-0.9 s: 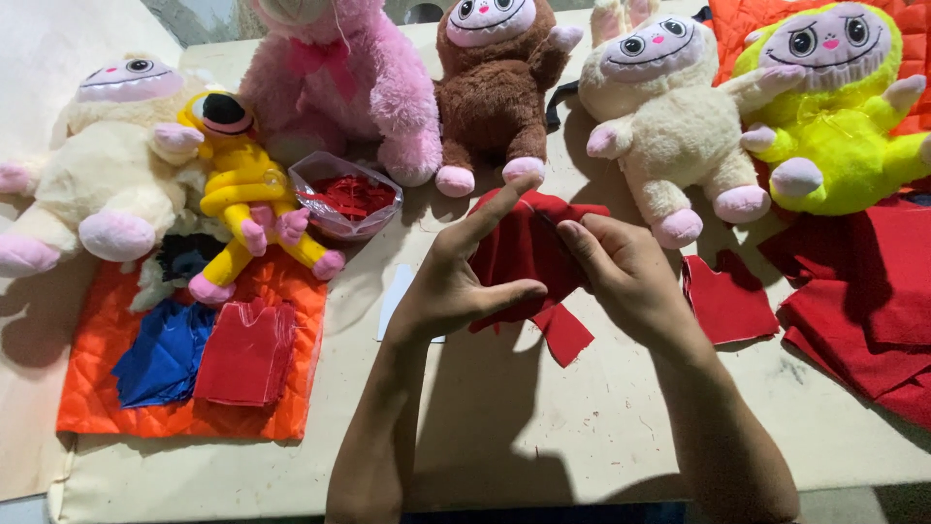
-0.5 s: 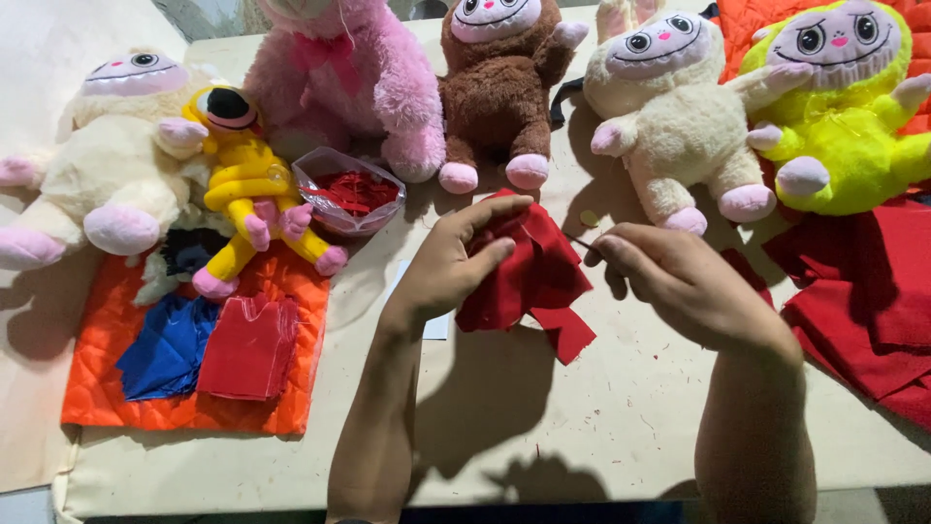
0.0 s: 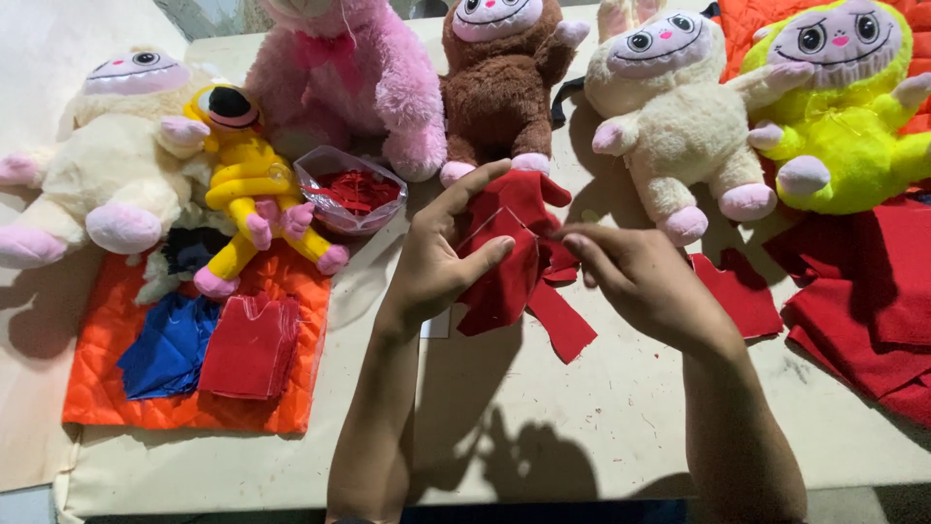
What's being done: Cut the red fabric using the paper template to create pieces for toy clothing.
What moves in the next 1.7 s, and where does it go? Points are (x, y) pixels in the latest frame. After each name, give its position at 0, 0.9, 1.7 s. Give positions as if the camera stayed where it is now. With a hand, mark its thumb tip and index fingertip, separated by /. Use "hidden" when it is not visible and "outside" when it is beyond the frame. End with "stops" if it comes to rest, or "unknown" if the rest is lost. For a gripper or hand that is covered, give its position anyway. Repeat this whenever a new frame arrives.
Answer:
left hand: (519, 242)/(515, 163) (521, 261)/(519, 167) (527, 261)/(516, 163)
right hand: (577, 241)/(554, 236) (560, 247)/(533, 259) (550, 232)/(534, 255)

